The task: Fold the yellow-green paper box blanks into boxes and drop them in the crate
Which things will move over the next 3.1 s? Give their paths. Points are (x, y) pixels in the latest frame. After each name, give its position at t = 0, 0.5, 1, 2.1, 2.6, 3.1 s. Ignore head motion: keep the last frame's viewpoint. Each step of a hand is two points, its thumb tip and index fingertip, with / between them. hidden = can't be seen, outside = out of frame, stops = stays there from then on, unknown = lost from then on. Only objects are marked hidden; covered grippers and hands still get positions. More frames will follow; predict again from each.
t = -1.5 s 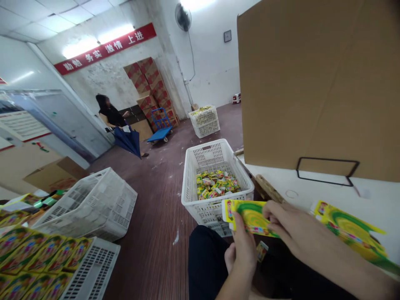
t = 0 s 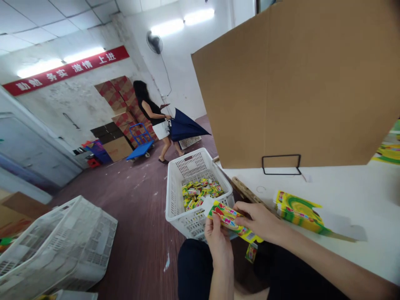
yellow-green paper box: (231, 220) (238, 217) (234, 225) (233, 229) (236, 221) (241, 222)
left hand: (217, 213)/(217, 212) (247, 229)/(224, 203) (250, 230)/(242, 214) unknown
right hand: (236, 219)/(237, 220) (240, 223)/(240, 225) (235, 218)/(222, 205) (239, 232)/(219, 216) (243, 221)/(233, 218) (247, 226)/(234, 208)

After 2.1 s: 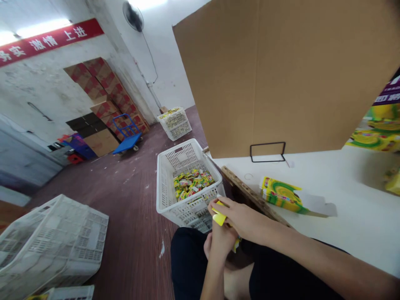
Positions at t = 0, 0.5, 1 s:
yellow-green paper box: (221, 217) (224, 209) (229, 209)
right hand: (226, 219)/(208, 206) (230, 208)/(221, 206) (234, 212)/(223, 196)

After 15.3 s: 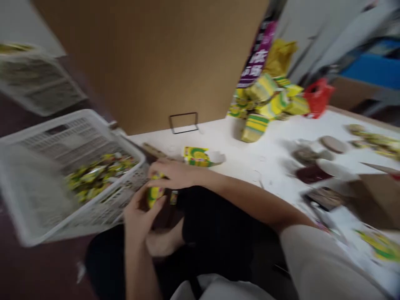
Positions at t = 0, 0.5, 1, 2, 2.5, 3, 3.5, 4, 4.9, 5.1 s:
yellow-green paper box: (155, 192) (148, 187) (98, 176) hidden hidden hidden hidden hidden hidden hidden
yellow-green paper box: (199, 155) (199, 155) (199, 155) (197, 155) (198, 154) (197, 148) (154, 183) (147, 184) (159, 173) (158, 182)
left hand: (164, 197)/(152, 185) (159, 195)/(140, 182) (129, 179)/(83, 178) (146, 186)/(140, 179) (146, 186)/(142, 179) (155, 186)/(151, 179) (147, 181)/(153, 169) (127, 181)/(145, 168) (161, 183)/(131, 170) (176, 183)/(160, 173)
right hand: (146, 187)/(149, 182) (150, 172)/(145, 163) (178, 152)/(178, 150) (205, 164)/(206, 151) (204, 164)/(207, 150) (205, 157)/(206, 149) (173, 182)/(172, 176) (169, 192)/(167, 185) (171, 168)/(165, 174) (159, 171)/(152, 148)

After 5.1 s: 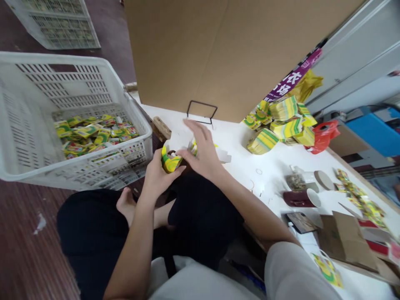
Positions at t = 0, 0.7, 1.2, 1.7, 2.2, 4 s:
yellow-green paper box: (171, 159) (176, 162) (171, 161) (179, 158) (181, 158) hidden
right hand: (176, 149)/(177, 125) (180, 161)/(162, 145) (179, 167)/(172, 162) (186, 166)/(183, 151) (182, 152)/(179, 135) (212, 159)/(215, 154)

